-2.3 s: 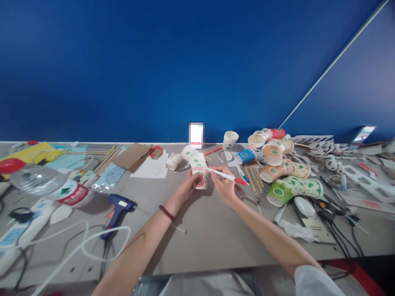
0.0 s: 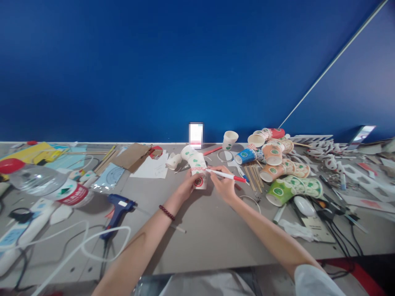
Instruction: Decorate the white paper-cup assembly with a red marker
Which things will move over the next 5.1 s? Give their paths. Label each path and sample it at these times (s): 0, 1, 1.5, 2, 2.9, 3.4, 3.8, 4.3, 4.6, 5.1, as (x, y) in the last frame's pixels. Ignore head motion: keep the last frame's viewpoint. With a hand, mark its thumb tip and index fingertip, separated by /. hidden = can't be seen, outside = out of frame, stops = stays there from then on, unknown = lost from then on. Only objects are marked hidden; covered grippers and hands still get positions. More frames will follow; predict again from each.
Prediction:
right hand: (211, 172)/(210, 172) (211, 172)/(210, 171) (211, 172)/(210, 172) (211, 172)/(210, 171) (211, 170)/(210, 170) (209, 165)/(209, 166) (206, 169)/(206, 168) stops

